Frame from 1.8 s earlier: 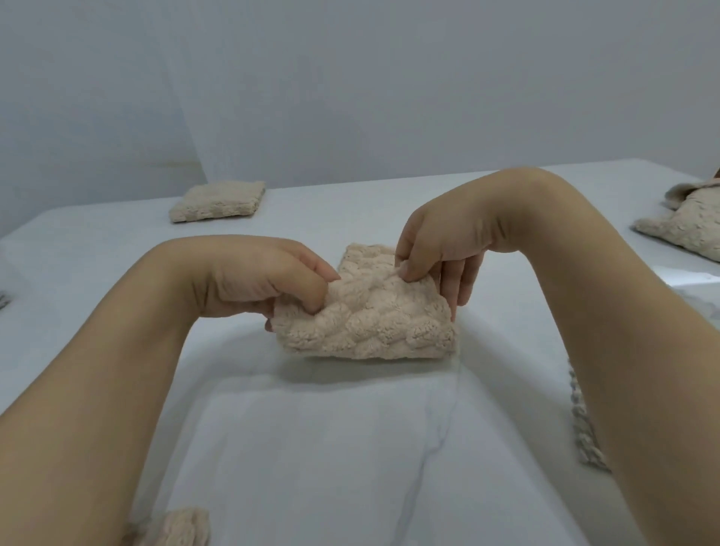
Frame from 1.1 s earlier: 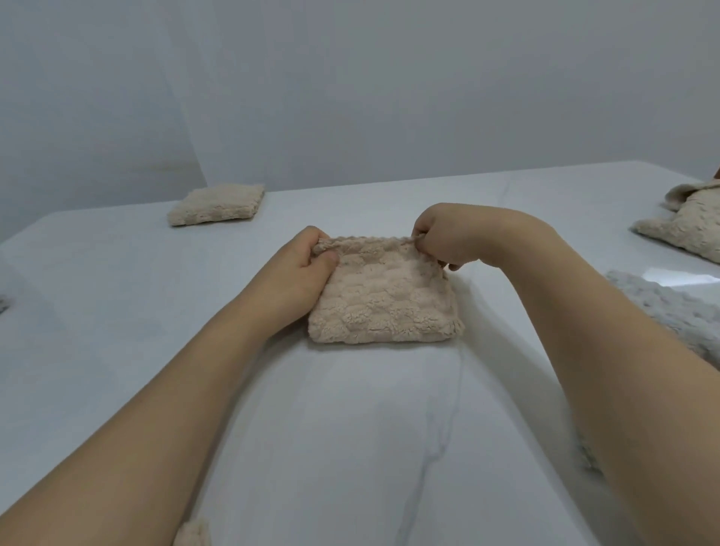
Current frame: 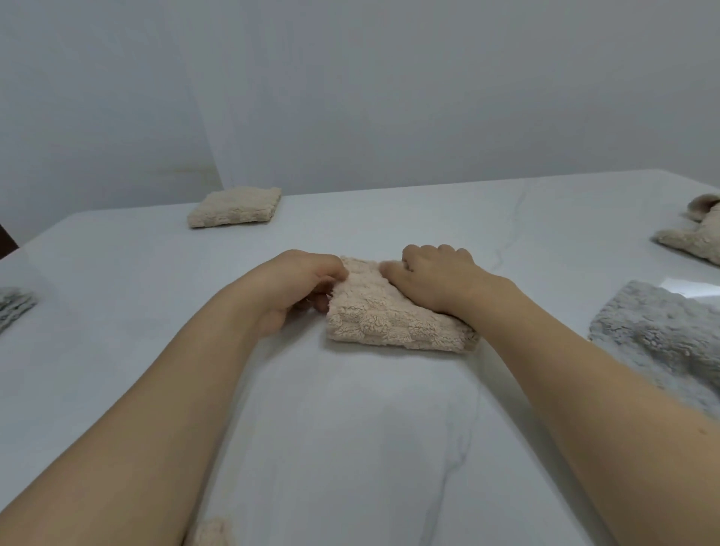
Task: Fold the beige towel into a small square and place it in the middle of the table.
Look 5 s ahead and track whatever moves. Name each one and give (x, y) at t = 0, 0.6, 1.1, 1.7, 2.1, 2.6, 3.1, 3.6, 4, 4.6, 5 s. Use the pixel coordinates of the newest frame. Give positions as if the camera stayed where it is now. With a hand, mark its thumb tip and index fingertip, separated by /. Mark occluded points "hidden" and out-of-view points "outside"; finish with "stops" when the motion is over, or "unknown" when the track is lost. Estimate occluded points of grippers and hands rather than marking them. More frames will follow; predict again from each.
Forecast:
beige textured towel: (394, 307) (401, 303) (392, 288) (392, 272) (385, 272) (382, 274) (381, 278) (381, 281) (382, 281) (378, 278) (408, 196)
left hand: (347, 276)/(341, 283) (390, 291)/(376, 297) (357, 279)/(350, 283) (417, 314)/(384, 282) (392, 297)/(381, 279) (376, 302)/(380, 278) (380, 315)/(379, 296) (387, 297)/(377, 287) (387, 310)/(376, 280) (367, 249)/(369, 259) (386, 159)/(384, 165)
right hand: (384, 261)/(409, 272) (388, 250)/(427, 280) (414, 234)/(435, 270) (420, 233)/(436, 250) (417, 238)/(431, 248) (418, 239)/(434, 247) (425, 240)/(435, 251) (423, 240)/(433, 251) (423, 240)/(432, 253) (409, 228)/(415, 238) (461, 142)/(439, 172)

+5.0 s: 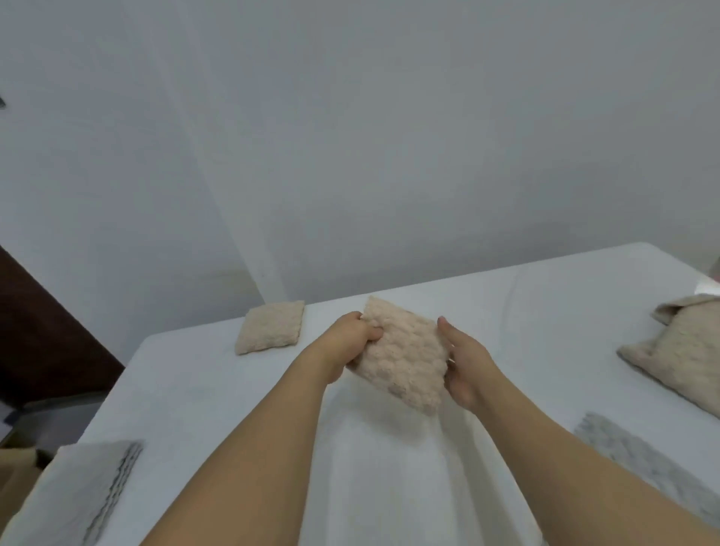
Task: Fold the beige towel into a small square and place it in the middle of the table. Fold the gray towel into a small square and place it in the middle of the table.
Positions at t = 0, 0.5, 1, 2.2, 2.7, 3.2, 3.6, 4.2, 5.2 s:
beige textured towel: (402, 355) (409, 262) (469, 234) (502, 280) stops
gray textured towel: (649, 468) (649, 468) (649, 468) (649, 468) (649, 468) (649, 468) (638, 541) (578, 375) (566, 425)
left hand: (381, 333)/(381, 328) (357, 235)/(371, 252) (415, 212)/(420, 221) (474, 273)/(466, 280) (471, 283)/(463, 283) (537, 365)/(529, 363) (576, 466)/(571, 460) (512, 310)/(511, 333) (555, 444)/(557, 460)
right hand: (437, 319)/(424, 332) (446, 207)/(443, 213) (507, 204)/(492, 225) (515, 267)/(516, 262) (533, 256)/(532, 250) (571, 355)/(561, 357) (606, 442)/(603, 430) (567, 270)/(567, 275) (607, 369)/(616, 378)

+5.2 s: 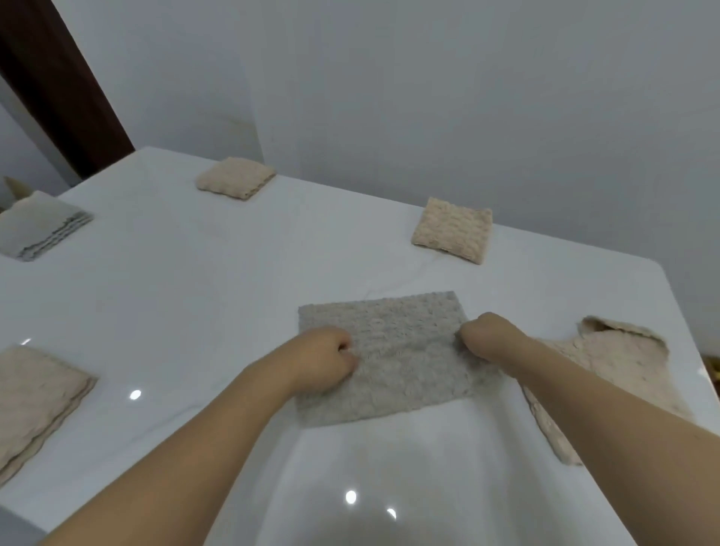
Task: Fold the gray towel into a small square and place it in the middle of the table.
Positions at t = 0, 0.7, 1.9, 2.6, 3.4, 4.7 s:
gray textured towel: (394, 358) (385, 337) (389, 339) (405, 314) (386, 324) (396, 314)
left hand: (354, 356)/(341, 365) (332, 309)/(330, 312) (335, 315)/(329, 334) (343, 323)/(326, 346) (372, 352)/(367, 324) (400, 286)/(391, 282)
right hand: (467, 336)/(467, 346) (451, 300)/(451, 306) (452, 293)/(446, 292) (510, 260)/(487, 246) (411, 331)/(423, 301) (453, 323)/(448, 315)

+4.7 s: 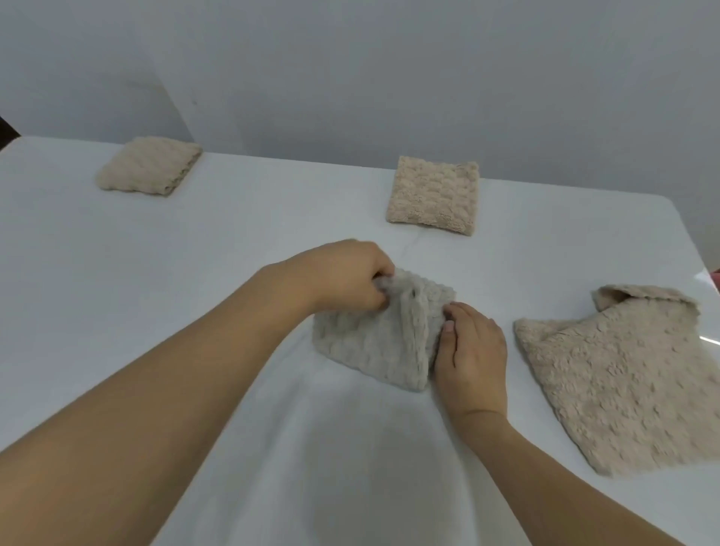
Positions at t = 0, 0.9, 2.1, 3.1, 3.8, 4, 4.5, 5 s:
left hand: (383, 297)/(370, 296) (397, 265)/(388, 271) (358, 311)/(354, 313) (392, 404)/(382, 368) (357, 384)/(369, 354) (358, 385)/(368, 355) (361, 386)/(366, 348) (374, 378)/(379, 336)
right hand: (453, 326)/(445, 312) (436, 323)/(436, 295) (428, 321)/(424, 299) (423, 327)/(433, 353) (425, 328)/(436, 349) (427, 327)/(436, 349) (427, 328)/(436, 348) (429, 324)/(436, 337)

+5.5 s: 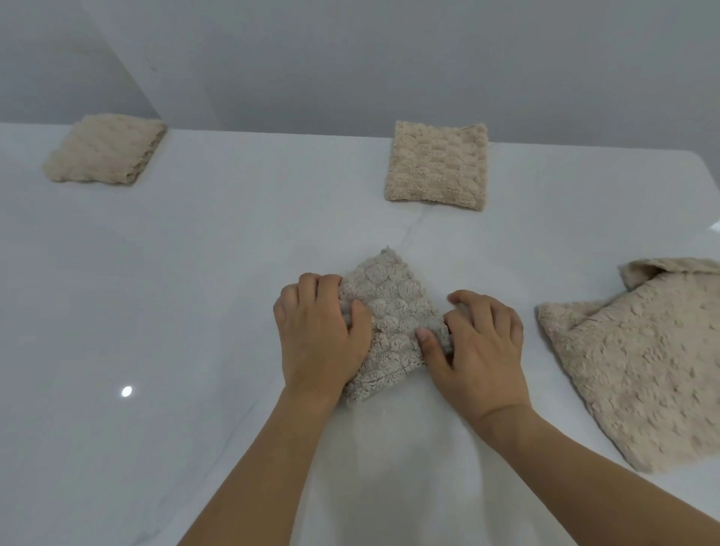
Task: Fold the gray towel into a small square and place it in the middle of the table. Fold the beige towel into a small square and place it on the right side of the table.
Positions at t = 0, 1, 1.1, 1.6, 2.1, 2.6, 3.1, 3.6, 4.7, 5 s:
gray textured towel: (382, 323) (438, 513) outside outside outside stops
beige textured towel: (644, 361) (644, 361) (644, 361) (644, 361) (644, 361) (644, 361) (663, 372) (664, 378) (679, 289) outside
left hand: (352, 301)/(340, 290) (403, 499)/(373, 450) outside/(400, 513) outside outside (557, 357)/(528, 333) (590, 330)/(574, 331) (585, 343)/(579, 333) (536, 199)/(549, 206) (669, 12)/outside
right hand: (426, 329)/(447, 339) (476, 428)/(471, 429) (490, 480)/(496, 477) outside outside (661, 333)/(647, 295) (673, 288)/(665, 253) (670, 305)/(673, 288) outside outside

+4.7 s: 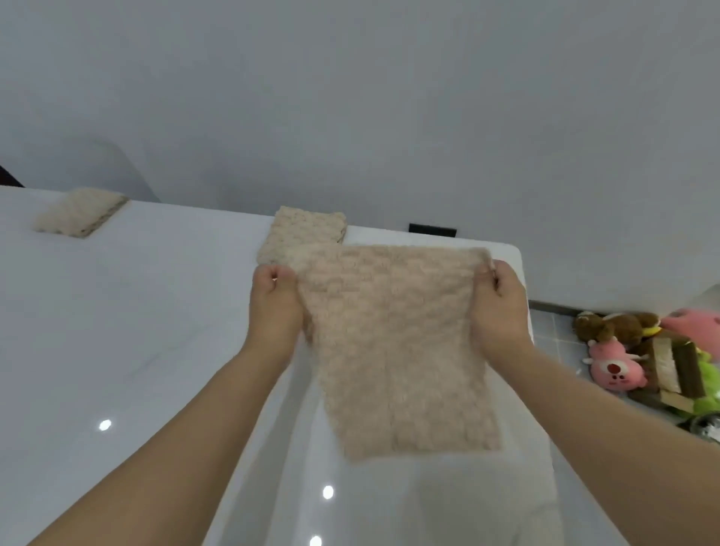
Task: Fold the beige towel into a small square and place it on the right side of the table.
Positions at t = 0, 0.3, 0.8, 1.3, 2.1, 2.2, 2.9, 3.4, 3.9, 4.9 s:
beige textured towel: (396, 347) (352, 207) (335, 347) (335, 335) (334, 335) (332, 339) (334, 359) (331, 289) (385, 352) (379, 373)
left hand: (284, 270)/(291, 276) (196, 184)/(201, 182) (269, 358)/(275, 373) (262, 336)/(263, 339) (267, 341)/(271, 338) (264, 345)/(270, 342) (269, 363)/(272, 366) (234, 325)/(240, 330) (257, 380)/(242, 387) (383, 362)/(355, 329)
right hand: (484, 261)/(475, 287) (478, 163)/(476, 173) (393, 275)/(392, 286) (401, 282)/(399, 276) (383, 279)/(388, 282) (379, 283)/(386, 284) (376, 304)/(386, 310) (399, 245)/(404, 239) (449, 271)/(443, 268) (408, 340)/(400, 307)

